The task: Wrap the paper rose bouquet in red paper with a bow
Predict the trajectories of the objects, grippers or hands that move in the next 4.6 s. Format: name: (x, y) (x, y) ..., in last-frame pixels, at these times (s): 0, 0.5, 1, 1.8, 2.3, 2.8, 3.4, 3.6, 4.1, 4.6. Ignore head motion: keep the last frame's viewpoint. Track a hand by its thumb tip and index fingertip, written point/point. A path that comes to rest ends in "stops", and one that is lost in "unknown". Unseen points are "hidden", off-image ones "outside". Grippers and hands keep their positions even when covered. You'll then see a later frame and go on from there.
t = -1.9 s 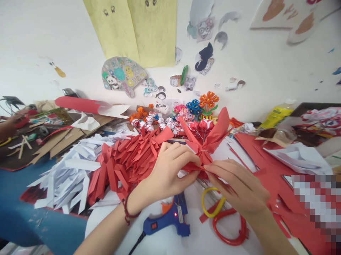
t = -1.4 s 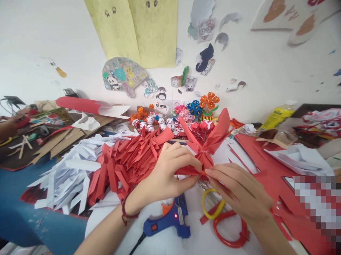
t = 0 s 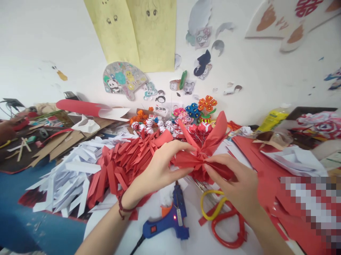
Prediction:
red paper bow: (201, 162) (202, 162) (200, 166) (200, 172) (203, 178) (200, 175) (202, 171) (200, 170) (207, 183) (209, 193)
left hand: (194, 169)/(196, 152) (193, 167)/(196, 157) (197, 169)/(196, 159) (196, 169)/(198, 171) (197, 175)/(200, 178) (195, 173)/(197, 174) (195, 172)/(195, 171) (197, 171)/(196, 171) (203, 181)/(204, 182) (206, 191)/(207, 191)
right hand: (209, 165)/(207, 163) (208, 165)/(207, 161) (206, 168)/(205, 167) (208, 173)/(205, 173) (211, 178)/(208, 177) (207, 175)/(207, 176) (206, 172)/(209, 160) (201, 172)/(204, 163) (205, 181)/(211, 183) (206, 193)/(211, 192)

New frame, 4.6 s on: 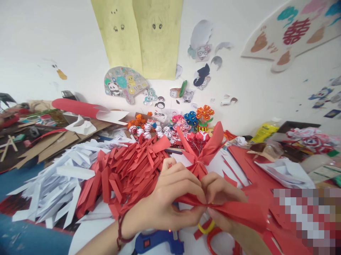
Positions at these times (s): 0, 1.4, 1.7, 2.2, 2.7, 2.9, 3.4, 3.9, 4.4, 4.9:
red paper bow: (207, 205) (209, 209) (209, 200) (202, 181) (203, 186) (206, 186) (205, 180) (202, 176) (202, 178) (201, 179)
left hand: (204, 204)/(206, 204) (206, 208)/(206, 207) (205, 202)/(207, 201) (200, 185)/(199, 172) (206, 192)/(218, 191) (199, 186)/(210, 179) (191, 179)/(199, 171) (186, 166)/(188, 161) (187, 169)/(189, 163) (187, 169)/(190, 164)
right hand: (204, 206)/(209, 205) (204, 210)/(211, 207) (205, 199)/(212, 201) (201, 182)/(204, 183) (199, 187)/(194, 183) (201, 181)/(201, 179) (208, 179)/(208, 177) stops

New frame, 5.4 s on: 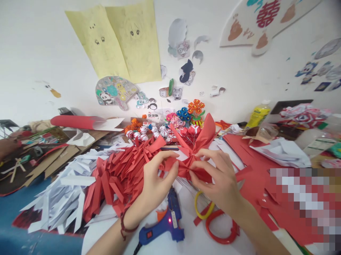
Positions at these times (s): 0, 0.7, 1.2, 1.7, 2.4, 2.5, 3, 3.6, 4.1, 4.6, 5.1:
red paper bow: (189, 169) (190, 164) (200, 158) (202, 164) (203, 166) (203, 166) (203, 168) (202, 168) (203, 170) stops
left hand: (176, 163)/(178, 157) (168, 156)/(172, 153) (166, 154)/(170, 151) (182, 168)/(185, 164) (185, 169)/(188, 167) (186, 169)/(189, 167) (187, 172)/(190, 170) (188, 172)/(185, 181) (190, 177)/(186, 185) stops
right hand: (194, 168)/(193, 168) (197, 164)/(195, 164) (203, 160)/(204, 159) (202, 163)/(198, 164) (203, 163)/(200, 173) (204, 164)/(201, 174) (203, 167)/(199, 171) (199, 168)/(196, 165) (203, 173)/(199, 172) stops

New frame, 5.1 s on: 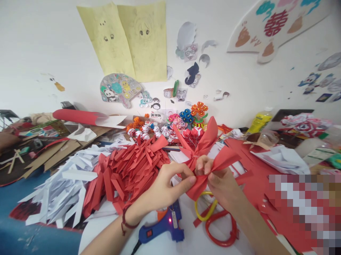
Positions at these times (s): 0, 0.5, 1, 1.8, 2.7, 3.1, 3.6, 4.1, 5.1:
red paper bow: (209, 173) (208, 171) (210, 171) (207, 170) (207, 172) (208, 172) (209, 172) (207, 164) (196, 162)
left hand: (196, 178)/(191, 186) (196, 178)/(190, 186) (196, 178)/(191, 186) (196, 177)/(191, 186) (197, 180)/(192, 188) (196, 178)/(191, 187) (196, 177)/(192, 186) (192, 171)/(191, 179) (182, 160)/(179, 148)
right hand: (209, 176)/(205, 175) (208, 175)/(203, 172) (209, 174)/(206, 174) (210, 173)/(202, 166) (206, 170)/(204, 175) (208, 173)/(203, 170) (208, 169)/(207, 172) (207, 168)/(203, 163) (204, 165)/(203, 162)

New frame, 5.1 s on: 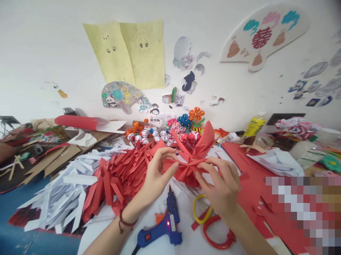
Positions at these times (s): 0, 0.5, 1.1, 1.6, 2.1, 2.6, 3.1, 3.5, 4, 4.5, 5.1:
red paper bow: (192, 165) (188, 164) (186, 169) (184, 168) (188, 174) (190, 181) (190, 183) (190, 183) (198, 173) (191, 169) (189, 168)
left hand: (178, 163)/(176, 152) (178, 163)/(175, 152) (179, 170)/(180, 159) (181, 162)/(178, 159) (190, 174)/(188, 168) (192, 179)/(188, 165) (191, 180)/(187, 166) (191, 181)/(187, 166) (193, 184)/(190, 173) (188, 173)/(187, 170) (189, 171)/(185, 163)
right hand: (200, 168)/(199, 164) (195, 167)/(196, 164) (190, 170)/(192, 170) (188, 174)/(191, 173) (187, 175)/(189, 175) (188, 178)/(188, 177) (191, 180)/(183, 171) (190, 180)/(183, 172) (198, 168)/(198, 164) (190, 172)/(191, 169) (190, 176)/(190, 173)

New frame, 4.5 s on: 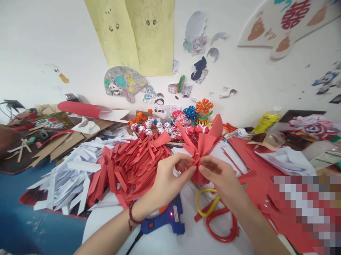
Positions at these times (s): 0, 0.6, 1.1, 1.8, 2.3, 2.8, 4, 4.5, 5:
red paper bow: (198, 164) (197, 163) (199, 165) (199, 166) (201, 164) (197, 163) (195, 171) stops
left hand: (195, 167)/(194, 164) (197, 165)/(192, 157) (200, 171)/(194, 158) (200, 170)/(195, 165) (194, 170)/(198, 165) (188, 164)/(193, 162) (191, 173)/(194, 172) stops
right hand: (197, 166)/(198, 163) (197, 170)/(197, 167) (200, 167)/(198, 173) (199, 170)/(198, 175) (198, 170)/(197, 176) (205, 162)/(202, 160) (197, 172)/(201, 172) (196, 174)/(197, 170) (196, 173)/(196, 169)

